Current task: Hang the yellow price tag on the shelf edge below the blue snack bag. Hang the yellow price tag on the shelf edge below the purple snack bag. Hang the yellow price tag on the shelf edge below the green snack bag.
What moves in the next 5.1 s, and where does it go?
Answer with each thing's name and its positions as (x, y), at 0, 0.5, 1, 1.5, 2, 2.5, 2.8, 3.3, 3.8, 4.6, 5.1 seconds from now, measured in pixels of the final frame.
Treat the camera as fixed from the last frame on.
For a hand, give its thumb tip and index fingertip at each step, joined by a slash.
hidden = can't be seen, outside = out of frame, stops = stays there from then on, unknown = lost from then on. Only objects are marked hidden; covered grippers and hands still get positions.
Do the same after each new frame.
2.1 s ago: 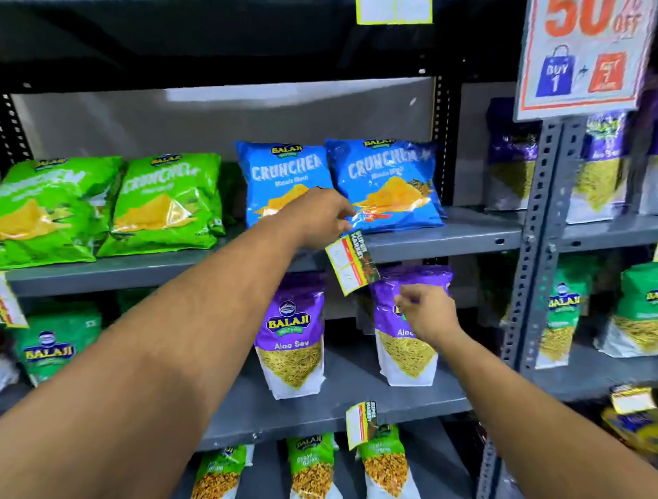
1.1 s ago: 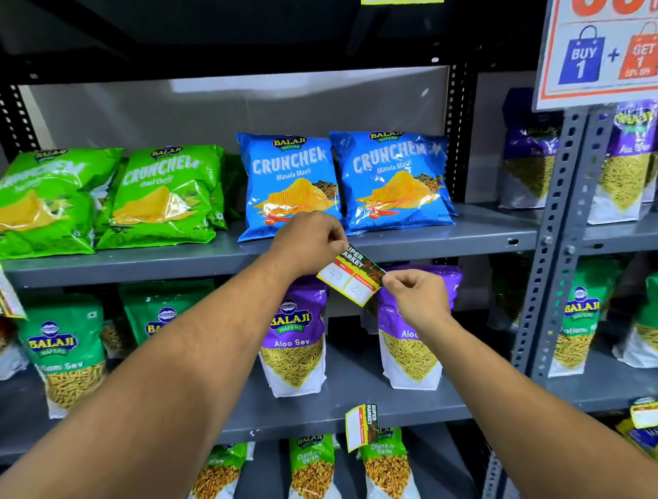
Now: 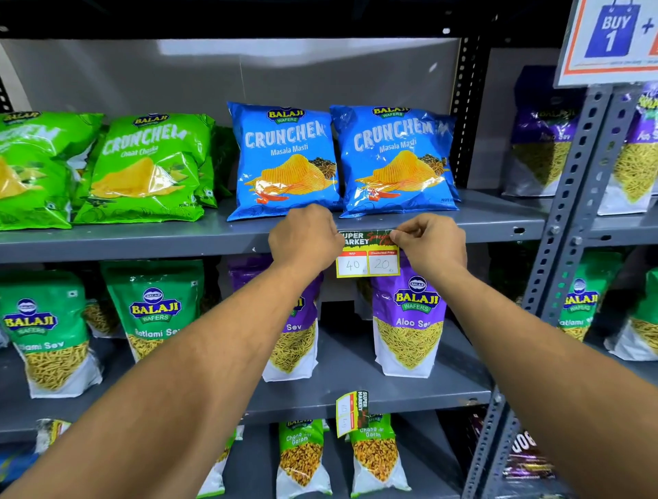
yellow price tag: (352, 413) (352, 413) (352, 413) (351, 420) (351, 420) (354, 428) (357, 425) (355, 419) (352, 420) stops
left hand: (330, 235)/(332, 235) (356, 234)/(333, 219) (336, 311)/(318, 311) (370, 395)/(366, 389) (361, 392)/(364, 395) (341, 404)/(347, 398) (328, 409)/(330, 412) (317, 411)/(321, 413) (322, 401)/(322, 397) (250, 420)/(242, 384) (58, 486)/(27, 459)
right hand: (391, 229)/(400, 234) (384, 234)/(400, 208) (403, 310)/(405, 303) (370, 447)/(372, 439) (363, 436)/(365, 439) (379, 431)/(378, 434) (380, 413)/(381, 427) (372, 407)/(376, 412) (372, 407)/(387, 378) (351, 416)/(351, 377) (218, 453)/(216, 419)

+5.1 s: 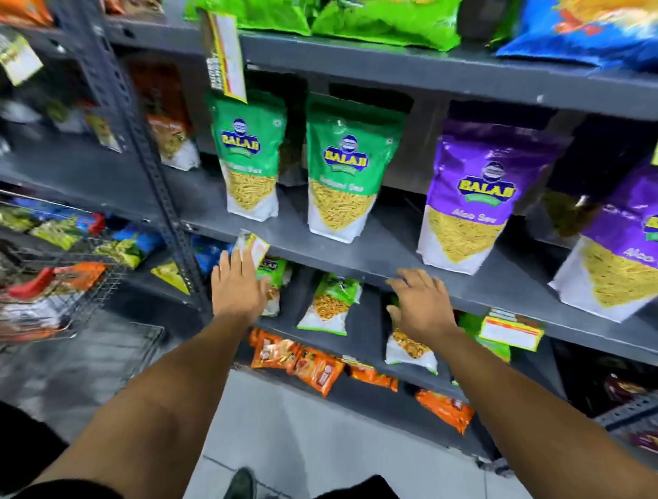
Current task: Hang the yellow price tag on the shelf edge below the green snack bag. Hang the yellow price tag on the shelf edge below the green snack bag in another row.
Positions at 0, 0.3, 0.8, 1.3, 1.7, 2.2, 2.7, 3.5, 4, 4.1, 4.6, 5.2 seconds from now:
yellow price tag: (251, 248) (251, 248) (247, 249) (242, 265) (239, 253) (240, 247) (235, 245) stops
yellow price tag: (224, 57) (224, 57) (224, 57) (224, 57) (224, 57) (224, 57) (224, 57) (224, 57) (226, 60) (224, 61) (214, 85) (210, 59)
left hand: (265, 283)/(244, 255) (220, 269)/(208, 255) (232, 257)/(236, 261) (234, 263)/(226, 271) (222, 241)/(219, 248) (215, 238)/(215, 243) (223, 231)/(225, 223) (214, 105)/(214, 89) (221, 94)/(226, 94) (219, 93)/(225, 93) (194, 93)/(201, 88) (179, 29)/(187, 33)
right hand: (391, 307)/(390, 280) (293, 255)/(286, 239) (258, 242)/(245, 232) (252, 250)/(252, 249) (255, 249)/(261, 259) (261, 245)/(269, 252) (255, 244)/(272, 248) (247, 54)/(257, 32) (219, 26)/(207, 6) (222, 27)/(207, 6) (235, 79)/(221, 30) (231, 41)/(245, 40)

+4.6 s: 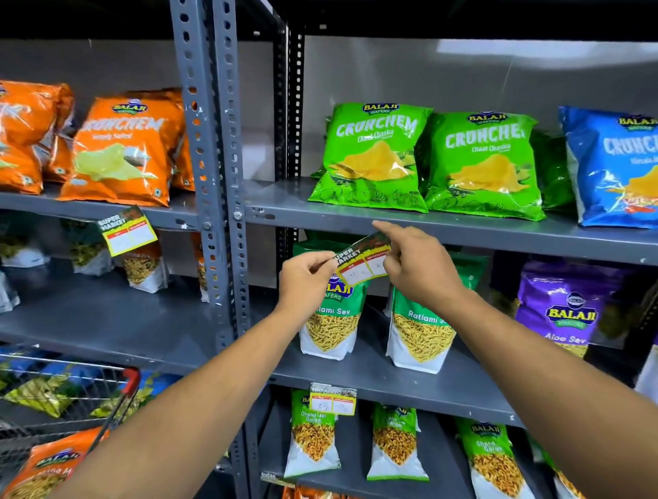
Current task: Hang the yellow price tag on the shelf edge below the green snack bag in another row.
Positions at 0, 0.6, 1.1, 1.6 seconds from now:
yellow price tag: (363, 259) (360, 239) stops
left hand: (335, 264)/(339, 258) (334, 219)/(335, 219) (333, 217)/(333, 223) (336, 216)/(315, 203)
right hand: (390, 256)/(375, 219) (382, 226)/(387, 223) (383, 223)/(388, 221) (380, 222)/(398, 212)

